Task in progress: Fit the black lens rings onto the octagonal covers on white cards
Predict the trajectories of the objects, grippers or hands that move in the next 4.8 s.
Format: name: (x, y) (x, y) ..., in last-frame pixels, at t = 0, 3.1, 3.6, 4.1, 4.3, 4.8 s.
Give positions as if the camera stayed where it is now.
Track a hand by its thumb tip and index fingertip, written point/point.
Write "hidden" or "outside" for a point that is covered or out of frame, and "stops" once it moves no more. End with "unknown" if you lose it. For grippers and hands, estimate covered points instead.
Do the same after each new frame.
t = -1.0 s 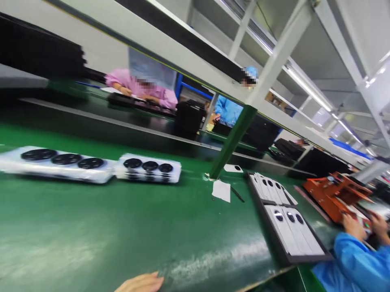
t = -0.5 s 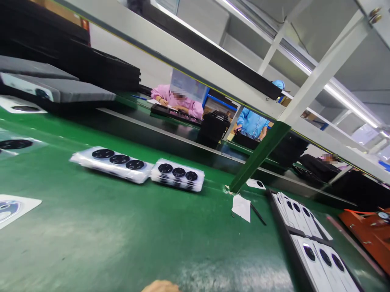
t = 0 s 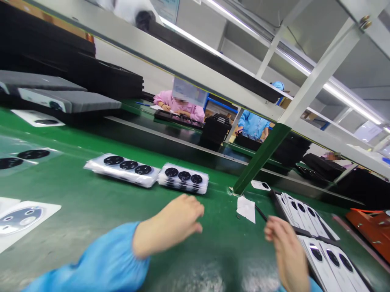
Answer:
stack of bagged black lens rings: (183, 179) (182, 177) (168, 173) (135, 163) (136, 163) (130, 160)
clear sheet with six black lens rings: hidden hidden hidden hidden (133, 151) (128, 138)
left hand: (199, 223)/(196, 222) (169, 160)/(167, 159) (148, 158)/(149, 158) (104, 143)/(96, 142) (127, 150)/(116, 139) (144, 153)/(137, 136)
right hand: (270, 221)/(267, 218) (204, 172)/(202, 176) (195, 166)/(183, 173) (164, 153)/(165, 150) (159, 151)/(160, 149) (156, 139)/(155, 142)

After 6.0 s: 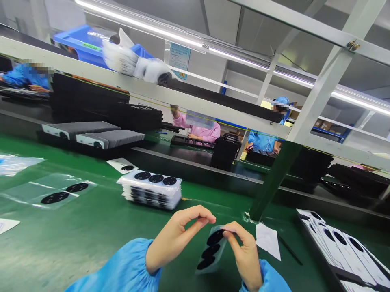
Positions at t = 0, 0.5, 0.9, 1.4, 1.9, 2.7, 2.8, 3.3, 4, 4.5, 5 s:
clear sheet with six black lens rings: (211, 250) (213, 264) (211, 269) (206, 274) (212, 272) (223, 260) (208, 266) (213, 253) (220, 241) stops
left hand: (207, 221)/(215, 224) (213, 241)/(217, 244) (215, 244)/(215, 249) (211, 241)/(213, 256) (209, 241)/(213, 262) (214, 218)/(214, 226) (214, 215)/(213, 224) (215, 213)/(213, 214) (210, 208)/(212, 209) (207, 206)/(209, 209) (210, 210)/(211, 212)
right hand: (224, 231)/(218, 233) (221, 236)/(216, 241) (218, 241)/(213, 246) (218, 248)/(215, 243) (220, 247)/(222, 256) (224, 221)/(228, 227) (225, 219)/(228, 225) (221, 229)/(225, 225) (221, 223)/(226, 218) (214, 212)/(213, 215) (215, 213)/(215, 213)

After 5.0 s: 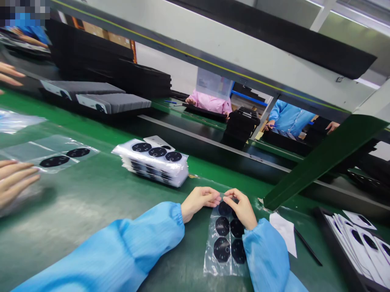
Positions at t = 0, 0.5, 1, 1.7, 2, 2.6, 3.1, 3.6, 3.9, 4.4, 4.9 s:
left hand: (219, 193)/(221, 196) (223, 196)/(224, 196) (224, 198)/(223, 198) (224, 197)/(223, 197) (224, 196)/(224, 195) (225, 197)/(225, 195) (224, 196)/(225, 195) (225, 196)/(226, 195) stops

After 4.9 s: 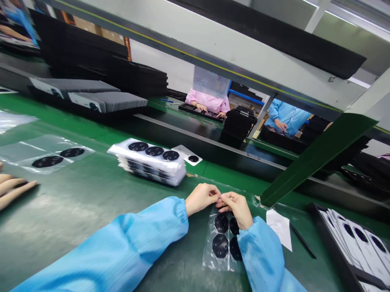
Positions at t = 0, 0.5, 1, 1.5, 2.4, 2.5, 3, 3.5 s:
clear sheet with six black lens rings: (227, 228) (227, 227) (226, 227) (227, 227) (224, 221) (223, 218) (222, 214) (220, 212)
left hand: (223, 197)/(222, 196) (224, 199)/(222, 195) (223, 199)/(221, 197) (222, 201)/(220, 198) (218, 188)/(217, 183) (218, 186)/(218, 180) (227, 189)/(227, 182) (228, 192)/(229, 187)
right hand: (221, 195)/(220, 199) (221, 194)/(221, 200) (222, 193)/(221, 199) (218, 197)/(221, 200) (223, 201)/(223, 203) (225, 202)/(226, 205) (228, 205)/(224, 205) (229, 211)/(226, 214)

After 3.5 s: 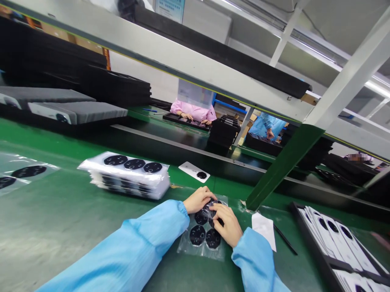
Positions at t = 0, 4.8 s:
left hand: (215, 201)/(216, 196) outside
right hand: (217, 221)/(213, 224) outside

